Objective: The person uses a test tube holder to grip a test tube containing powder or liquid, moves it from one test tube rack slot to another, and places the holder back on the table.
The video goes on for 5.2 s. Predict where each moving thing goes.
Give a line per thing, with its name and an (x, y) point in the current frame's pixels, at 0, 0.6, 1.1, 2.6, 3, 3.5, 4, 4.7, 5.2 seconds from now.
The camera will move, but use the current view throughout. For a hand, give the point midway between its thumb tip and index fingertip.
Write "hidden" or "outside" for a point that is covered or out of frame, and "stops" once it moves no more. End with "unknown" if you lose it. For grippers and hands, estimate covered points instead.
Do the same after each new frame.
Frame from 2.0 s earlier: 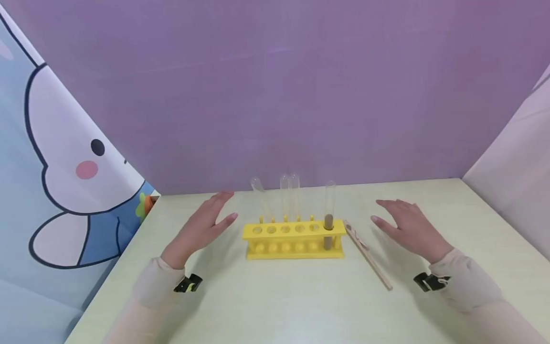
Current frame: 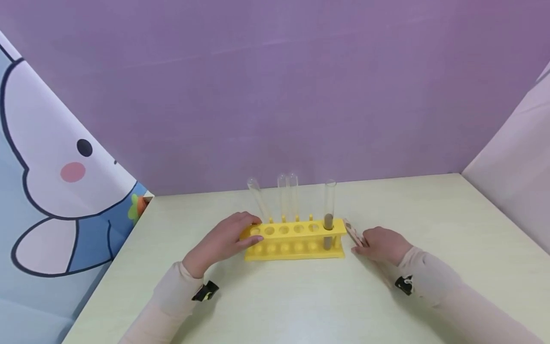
wooden test tube holder: (360, 243) (360, 243) (360, 241) (361, 221) (366, 216) (374, 209) (372, 204) (369, 193) (364, 188)
right hand: (360, 252) (361, 254) (363, 252) (366, 235) (374, 230) (385, 223) (384, 217) (386, 207) (383, 202)

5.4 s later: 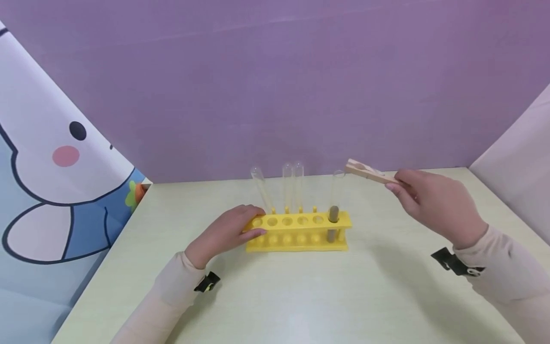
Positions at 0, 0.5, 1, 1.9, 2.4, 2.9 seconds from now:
wooden test tube holder: (376, 176) (373, 171) (368, 171) (360, 180) (358, 184) (356, 188)
right hand: (396, 192) (394, 187) (391, 188) (384, 194) (383, 197) (379, 201)

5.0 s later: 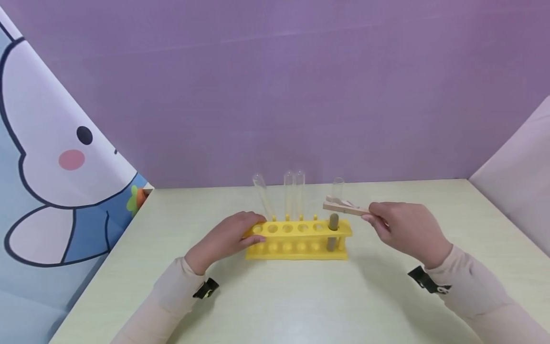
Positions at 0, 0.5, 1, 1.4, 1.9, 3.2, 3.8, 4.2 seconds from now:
wooden test tube holder: (353, 210) (353, 210) (353, 211) (353, 208) (355, 204) (358, 188) (360, 179) (351, 179)
glass test tube with brown powder: (334, 214) (334, 214) (335, 214) (334, 214) (335, 212) (337, 194) (338, 186) (329, 186)
right hand: (371, 223) (370, 223) (372, 225) (372, 222) (371, 218) (376, 200) (377, 192) (367, 192)

